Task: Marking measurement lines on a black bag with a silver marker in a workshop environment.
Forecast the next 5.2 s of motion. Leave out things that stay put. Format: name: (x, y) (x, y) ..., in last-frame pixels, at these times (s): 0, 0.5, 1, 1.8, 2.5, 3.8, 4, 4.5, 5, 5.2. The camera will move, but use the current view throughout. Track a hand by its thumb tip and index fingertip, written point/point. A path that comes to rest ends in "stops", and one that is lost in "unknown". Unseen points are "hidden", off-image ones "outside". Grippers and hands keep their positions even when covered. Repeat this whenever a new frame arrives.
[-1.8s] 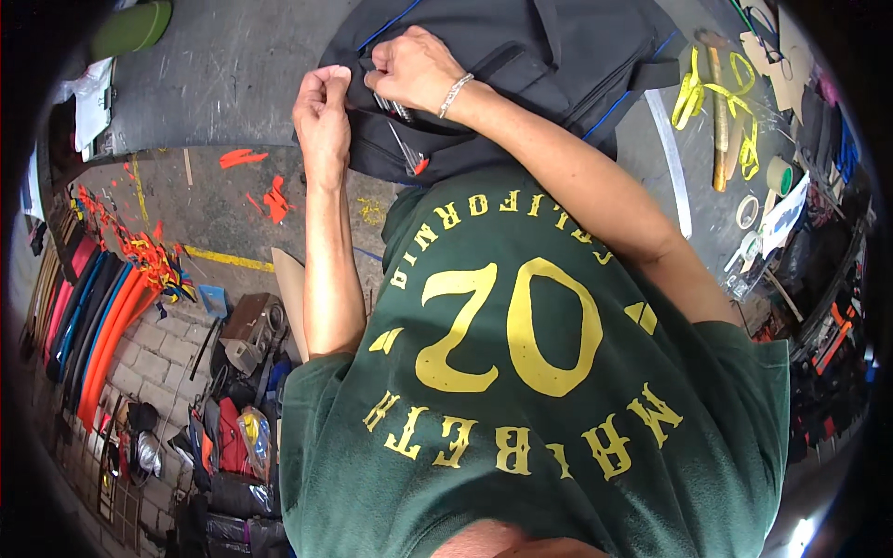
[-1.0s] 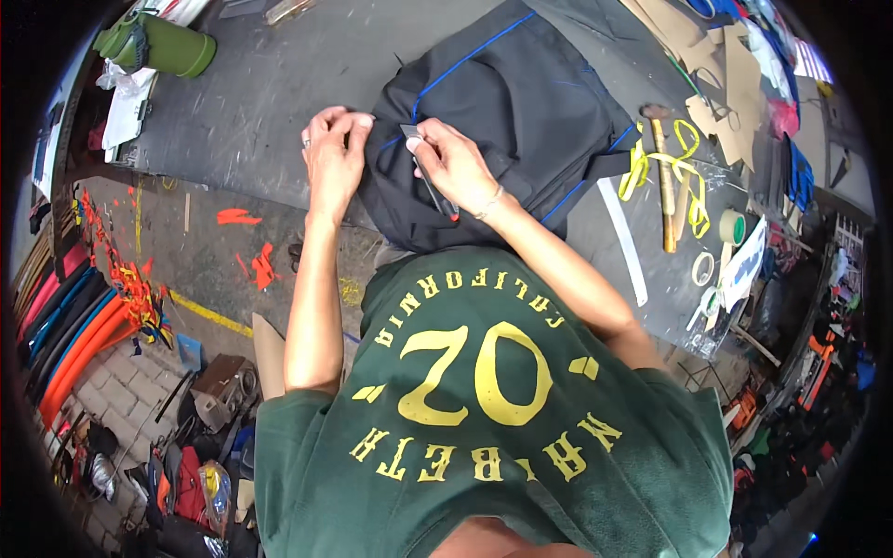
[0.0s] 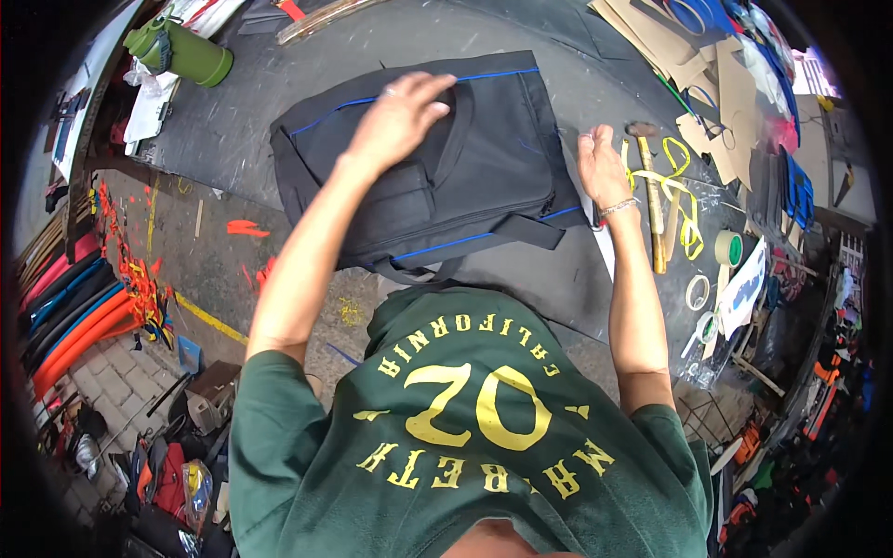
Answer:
black bag with blue piping: (426, 165) (421, 158) (415, 156) stops
silver utility knife: (590, 188) (505, 108) (484, 99) (481, 98) (480, 101) (498, 96) (484, 94) (482, 95) stops
left hand: (437, 104)/(441, 77) (440, 89)/(438, 83) (433, 87)/(431, 83) stops
right hand: (577, 135)/(594, 134) (484, 102)/(489, 91) (463, 103)/(461, 90) (461, 100)/(459, 89) (458, 101)/(459, 91) (481, 96)/(483, 85) (464, 96)/(463, 86) stops

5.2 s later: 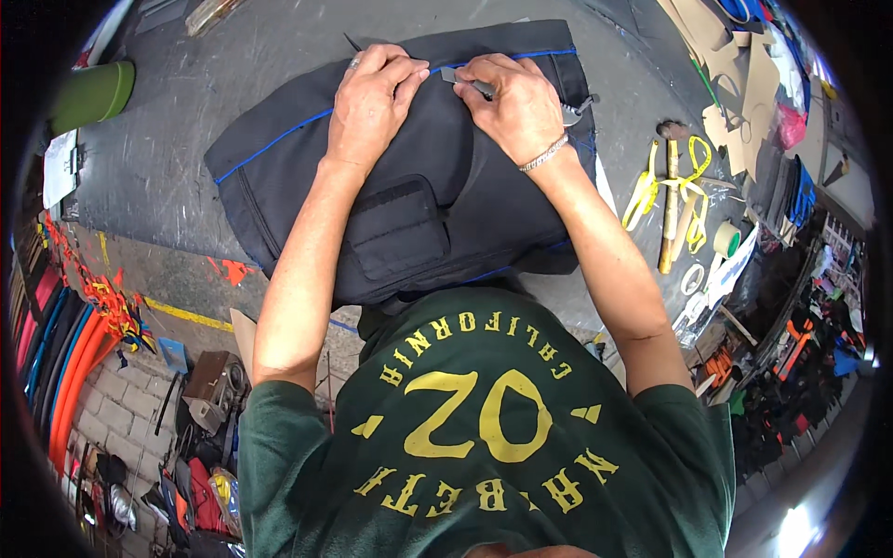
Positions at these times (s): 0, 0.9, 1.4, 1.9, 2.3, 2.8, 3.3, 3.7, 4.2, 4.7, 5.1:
black bag with blue piping: (407, 163) (418, 158) (422, 159) (421, 161) (420, 161) (418, 160) (421, 160) (422, 158) (420, 158) (420, 155) (419, 148)
silver utility knife: (498, 92) (516, 84) stops
left hand: (429, 73)/(426, 64) (443, 68)/(431, 60) (441, 69)/(438, 61) (442, 69)/(440, 62) (441, 68)/(437, 64) (441, 65)/(436, 61) (445, 67)/(441, 58) (444, 68)/(439, 60) (445, 72)/(438, 64) (447, 67)/(438, 62) (441, 64)/(437, 56)
right hand: (470, 85)/(472, 72) (487, 82)/(486, 68) (480, 81)/(478, 67) (479, 78)/(476, 66) (475, 81)/(478, 68) (490, 71)/(493, 62) (484, 82)/(485, 69) stops

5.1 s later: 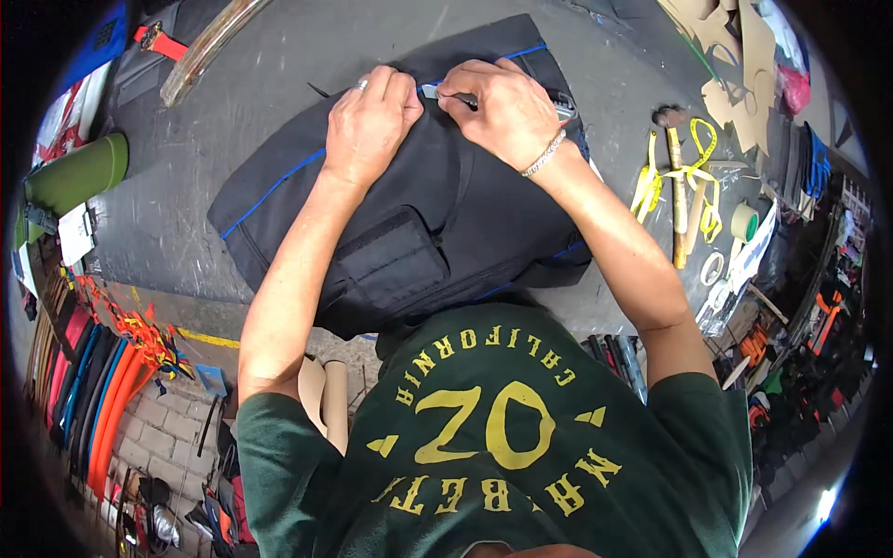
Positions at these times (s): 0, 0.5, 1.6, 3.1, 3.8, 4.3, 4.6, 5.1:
silver utility knife: (484, 102) (485, 99) (510, 86) (487, 92) (500, 95) (512, 87) (514, 86) (493, 98)
left hand: (412, 92)/(405, 86) (411, 89)/(403, 86) (417, 93)/(406, 87) (419, 90)/(408, 87) (418, 90)/(410, 87) (432, 85)/(424, 74) (412, 61)/(404, 53) (417, 92)/(411, 84)
right hand: (455, 100)/(454, 89) (460, 99)/(457, 88) (481, 80)/(486, 69) (459, 96)/(455, 83) (473, 89)/(473, 79) (483, 82)/(489, 67) (486, 82)/(491, 68) (462, 103)/(458, 87)

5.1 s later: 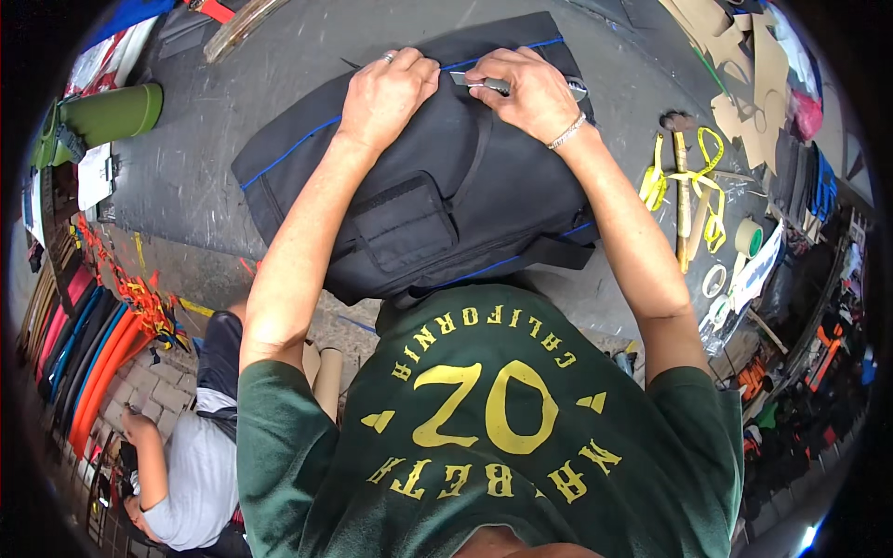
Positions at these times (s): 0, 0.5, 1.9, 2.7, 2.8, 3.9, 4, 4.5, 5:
silver utility knife: (509, 86) (507, 82) (647, 78) (531, 103) (528, 102) (500, 53) (499, 50) (492, 54) (499, 86)
left hand: (441, 76)/(436, 68) (456, 97)/(456, 79) (454, 94)/(455, 79) (449, 58)/(444, 51) (439, 84)/(441, 71) (441, 73)/(435, 66) (442, 68)/(436, 65) (442, 63)/(430, 57) (437, 66)/(432, 55)
right hand: (481, 89)/(479, 74) (481, 81)/(479, 68) (607, 46)/(616, 40) (506, 98)/(514, 86) (502, 92)/(508, 81) (479, 50)/(488, 49) (476, 48)/(490, 46) (462, 61)/(485, 33) (477, 78)/(479, 59)

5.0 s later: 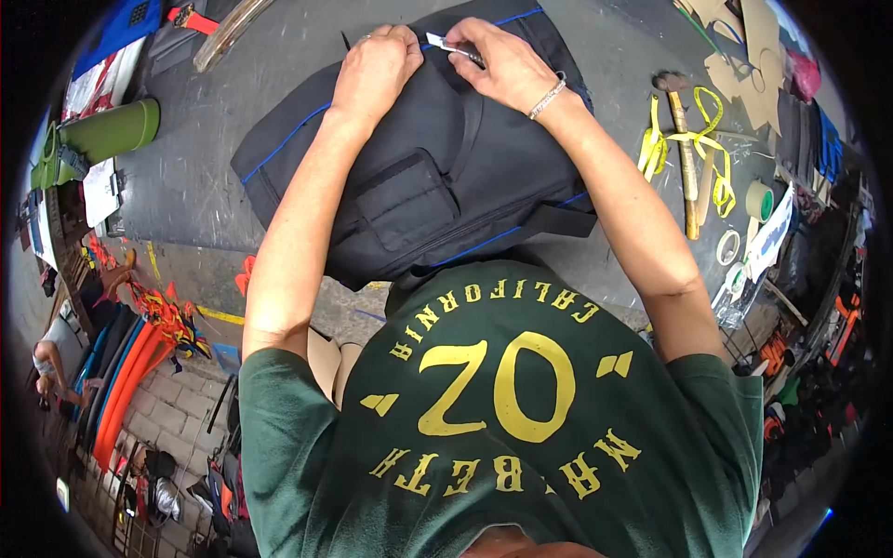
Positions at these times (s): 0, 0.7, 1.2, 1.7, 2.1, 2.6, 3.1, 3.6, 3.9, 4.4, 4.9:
silver utility knife: (481, 60) (473, 64) (486, 70) (481, 69) (477, 68) (485, 63) (490, 63) (489, 65) (489, 60) (498, 57) (501, 60)
left hand: (419, 48)/(413, 39) (421, 48)/(411, 42) (420, 35)/(412, 33) (418, 43)/(412, 38) (418, 41)/(409, 35) (420, 43)/(408, 39) (431, 33)/(423, 29) (437, 35)/(431, 27) (439, 34)/(426, 31) (440, 35)/(428, 33) (439, 31)/(439, 26)
right hand: (458, 55)/(459, 37) (445, 63)/(447, 51) (450, 65)/(450, 54) (451, 64)/(454, 50) (450, 63)/(449, 49) (457, 56)/(459, 43) (462, 56)/(464, 45) (468, 57)/(469, 43) (467, 53)/(467, 40) (473, 52)/(472, 38) (468, 63)/(478, 41)

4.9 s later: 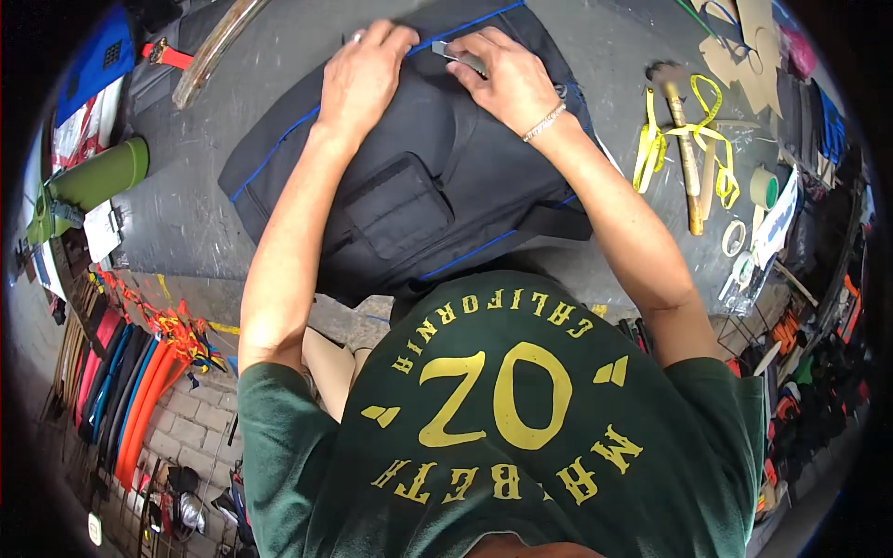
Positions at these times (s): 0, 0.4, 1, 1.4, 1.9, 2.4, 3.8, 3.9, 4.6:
silver utility knife: (484, 67) (485, 65) (465, 66) (471, 55) (480, 52) (494, 61) (484, 60) stops
left hand: (415, 43)/(415, 37) (413, 48)/(404, 40) (393, 67)/(384, 58) (418, 90)/(431, 70) (423, 95)/(434, 74) (423, 95)/(434, 75) (449, 91)/(456, 78) (449, 93)/(456, 80) (422, 101)/(435, 88)
right hand: (450, 73)/(458, 49) (445, 73)/(474, 44) (439, 70)/(434, 57) (452, 59)/(450, 49) (461, 55)/(461, 46) (458, 33)/(456, 33) (453, 48)/(445, 32) stops

